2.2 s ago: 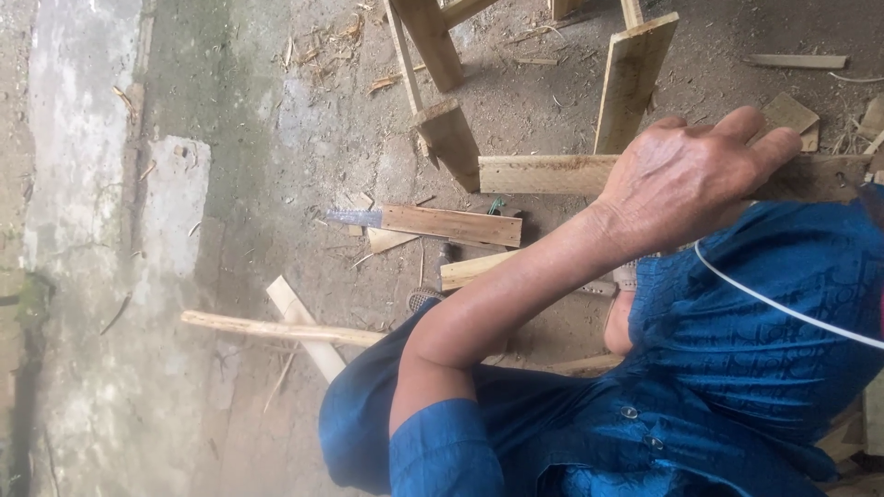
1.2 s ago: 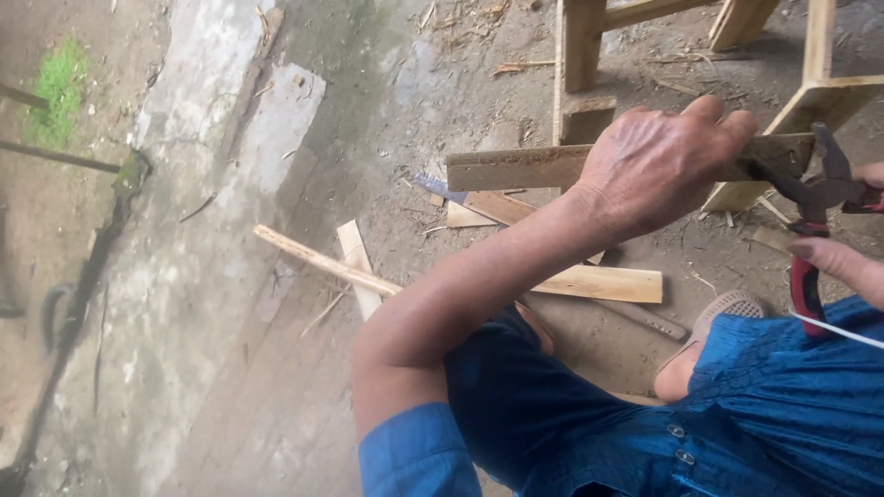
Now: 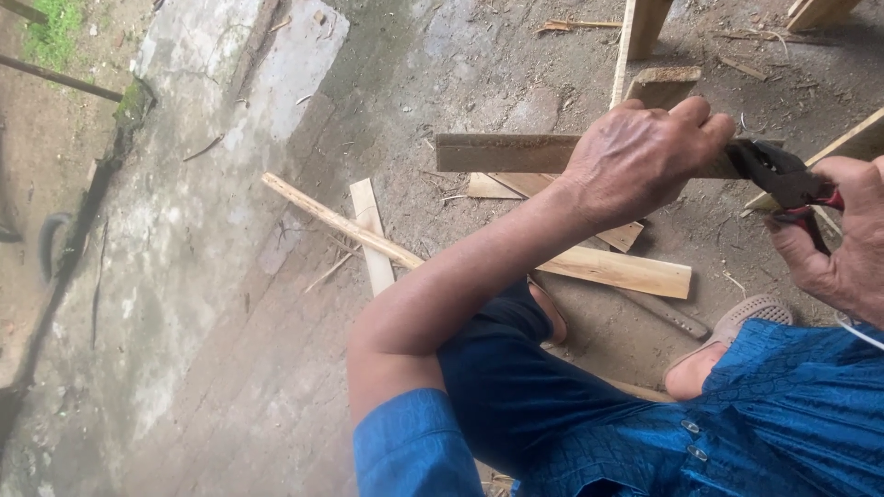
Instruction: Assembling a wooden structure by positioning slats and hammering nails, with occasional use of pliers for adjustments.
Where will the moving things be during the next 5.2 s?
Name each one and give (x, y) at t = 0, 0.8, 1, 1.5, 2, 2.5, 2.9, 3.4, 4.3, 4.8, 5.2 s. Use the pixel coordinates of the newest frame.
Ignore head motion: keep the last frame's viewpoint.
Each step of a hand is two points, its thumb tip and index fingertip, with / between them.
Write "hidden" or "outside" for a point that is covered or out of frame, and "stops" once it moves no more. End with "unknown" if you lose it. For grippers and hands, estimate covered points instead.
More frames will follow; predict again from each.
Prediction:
narrow weathered wooden slat: (605, 156) (598, 173) (595, 185) (592, 196) (645, 216) (652, 187) (650, 193) (614, 198) (616, 217) (577, 209) (581, 204)
red-handled pliers: (798, 193) (797, 218) (813, 226) (805, 200) (803, 177) (792, 170) (786, 171) (736, 208) (697, 194) (739, 202) (700, 210)
small metal nail: hidden hidden hidden hidden hidden (744, 93) (740, 109) (665, 116) (624, 129) (603, 136) (635, 153)
left hand: (709, 142)/(697, 131) (677, 167)/(672, 163) (651, 186)/(662, 165) (684, 192)/(668, 156) (717, 184)/(721, 157) (706, 154)/(719, 83) (696, 163)/(711, 106) (647, 156)/(661, 122) (664, 205)/(666, 176) (620, 196)/(623, 163) (624, 209)/(622, 135)
right hand: (774, 214)/(814, 168) (784, 251)/(790, 235) (793, 265)/(786, 234) (751, 209)/(762, 191) (765, 186)/(774, 174) (761, 197)/(783, 149) (752, 202)/(780, 157) (713, 238)/(733, 188) (702, 221)/(723, 160) (762, 217)/(765, 179) (730, 216)/(730, 184)

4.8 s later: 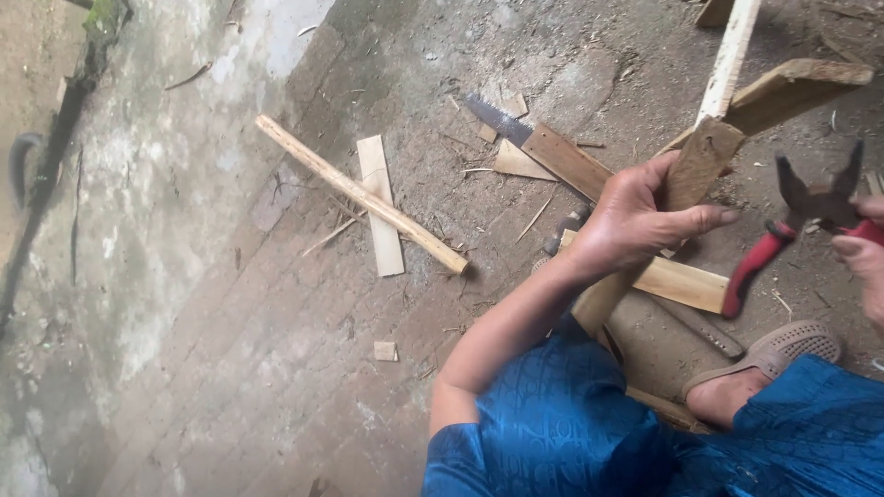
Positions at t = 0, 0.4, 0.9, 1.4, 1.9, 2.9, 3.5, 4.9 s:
narrow weathered wooden slat: (656, 228) (645, 218) (614, 197) (611, 179) (617, 190) (604, 216) (564, 216) (529, 211)
red-handled pliers: (812, 221) (767, 225) (730, 200) (713, 178) (715, 188) (751, 201) (800, 208) (748, 226)
small metal nail: (710, 142) (747, 170) (703, 163) hidden hidden (691, 162) hidden hidden
left hand: (723, 224)/(726, 178) (723, 240)/(726, 141) (681, 186)/(685, 175) (673, 164)/(676, 142) (672, 174)/(671, 168) (659, 236)/(675, 184) (586, 225)/(578, 203) (648, 144)/(648, 140)
right hand: (836, 241)/(853, 199) (804, 238)/(811, 201) (770, 208)/(773, 176) (683, 222)/(748, 142) (709, 213)/(743, 158) (763, 226)/(755, 209) (794, 225)/(787, 208) (752, 241)/(768, 217)

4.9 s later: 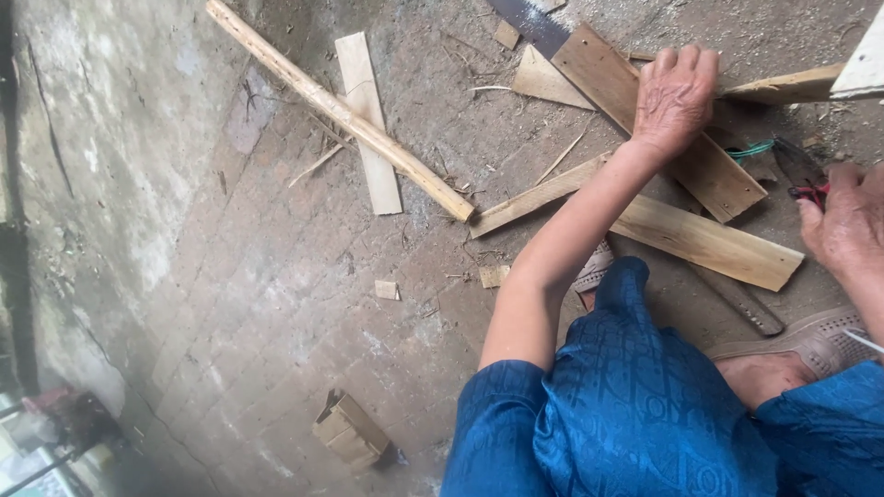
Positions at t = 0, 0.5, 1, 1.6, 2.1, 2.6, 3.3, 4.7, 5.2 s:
wide brown wooden plank: (659, 124) (659, 124) (659, 124) (663, 138) (678, 216) (557, 186) (572, 175) hidden (562, 136)
pale yellow wooden plank: (699, 240) (699, 240) (699, 240) (699, 240) (699, 240) (699, 240) (699, 240) (699, 240) (696, 220)
left hand: (702, 79)/(703, 72) (701, 212)/(694, 194) (671, 165)/(694, 125) (677, 174)/(714, 129) (707, 231)/(707, 158) (489, 106)/(562, 98) (535, 103)/(573, 85) unknown
right hand: (810, 201)/(839, 173) (728, 219)/(715, 208) (772, 219)/(777, 216) (827, 186)/(818, 165) unknown

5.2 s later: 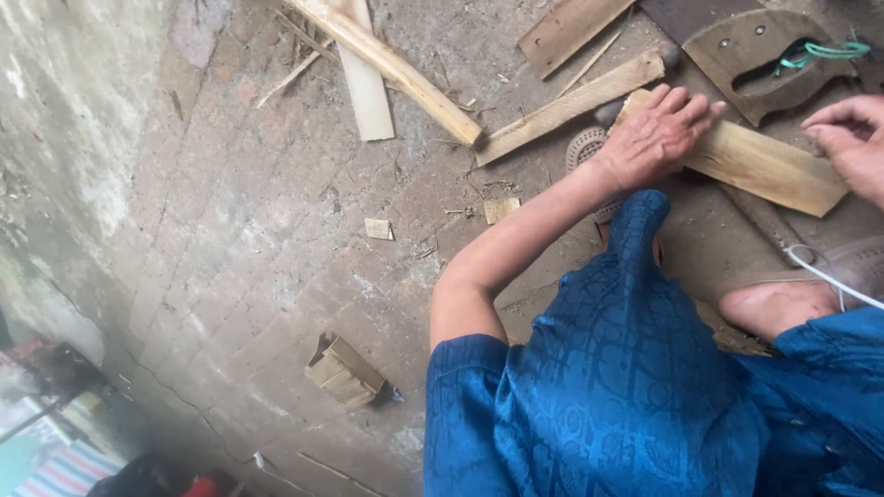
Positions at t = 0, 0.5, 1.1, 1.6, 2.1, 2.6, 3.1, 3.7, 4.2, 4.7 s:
wide brown wooden plank: (597, 14) (597, 14) (597, 14) (597, 14) (597, 14) (597, 14) (650, 13) (572, 24) stops
pale yellow wooden plank: (735, 155) (726, 160) (613, 155) (606, 102) (617, 93) (613, 76) (613, 76) (613, 76) (616, 64) (601, 63)
small metal nail: hidden hidden (796, 119) (760, 81) (764, 50) (763, 49) (758, 51) (754, 44) (757, 36) (750, 33)
left hand: (694, 140)/(722, 104) (624, 192)/(626, 150) (569, 178)/(591, 204) (591, 152)/(567, 105) (611, 140)/(590, 83) (608, 91)/(593, 61) (593, 68)/(578, 64) (666, 61)/(672, 7) (722, 69)/outside (729, 41)/(728, 1)
right hand: (815, 135)/(811, 128) (858, 123)/(850, 119) (819, 111)/(807, 107) (776, 85)/(776, 71) (784, 56)/(770, 51) (785, 47)/(772, 52) (780, 48)/(767, 50) (769, 43)/(761, 46) (770, 48)/(768, 38) (766, 40)/(763, 33)

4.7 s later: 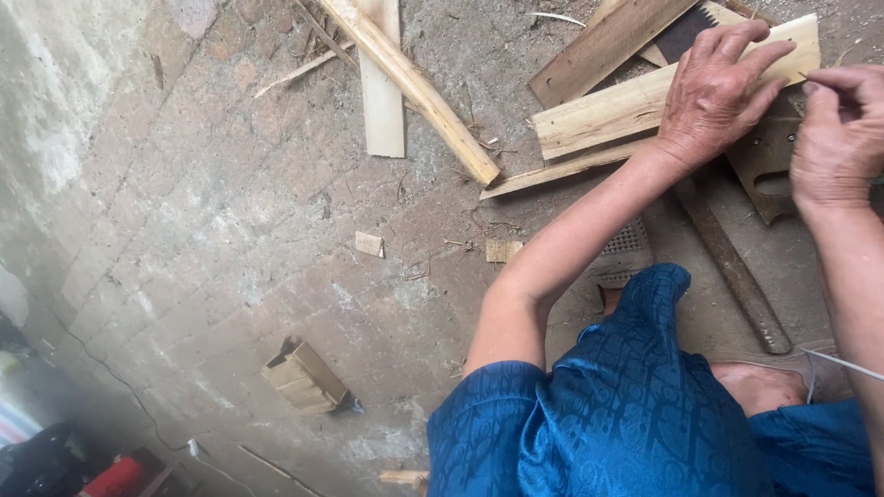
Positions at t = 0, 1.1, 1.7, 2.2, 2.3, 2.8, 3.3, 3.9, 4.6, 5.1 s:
pale yellow wooden plank: (675, 90) (673, 91) (671, 89) (675, 92) (687, 96) (723, 119) (751, 116) (777, 97) (731, 89) (699, 80)
ball-peen hammer: (718, 242) (718, 242) (718, 242) (718, 242) (718, 242) (718, 242) (718, 242) (733, 228) (801, 256) (859, 162)
small metal nail: (804, 76) (791, 73) (781, 76) hidden hidden hidden hidden hidden hidden hidden
left hand: (775, 79)/(786, 37) (788, 83)/(791, 63) (779, 82)/(782, 72) (772, 79)/(771, 74) (772, 82)/(771, 76) (752, 78)/(744, 75) (761, 71)/(757, 65) (787, 76)/(779, 73) (787, 67)/(778, 64) (782, 65)/(775, 59)
right hand: (818, 86)/(818, 78) (803, 83)/(805, 81) (795, 82)/(801, 81) (818, 109)/(818, 84) (865, 164)/(868, 146) (872, 262)/outside (757, 267)/(769, 249) (720, 248)/(741, 226) (808, 284)/(821, 269) (837, 199)/(871, 162)

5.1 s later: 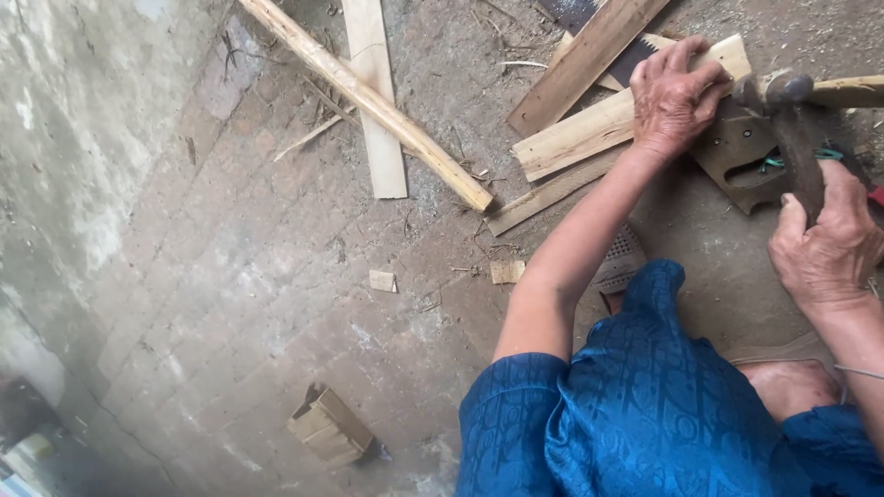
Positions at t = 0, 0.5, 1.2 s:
ball-peen hammer: (804, 166) (797, 149) (796, 149)
left hand: (727, 87)/(720, 83) (722, 91)/(720, 83) (707, 112)/(717, 56)
right hand: (799, 201)/(819, 164) (798, 185)/(799, 152) (794, 191)/(796, 156)

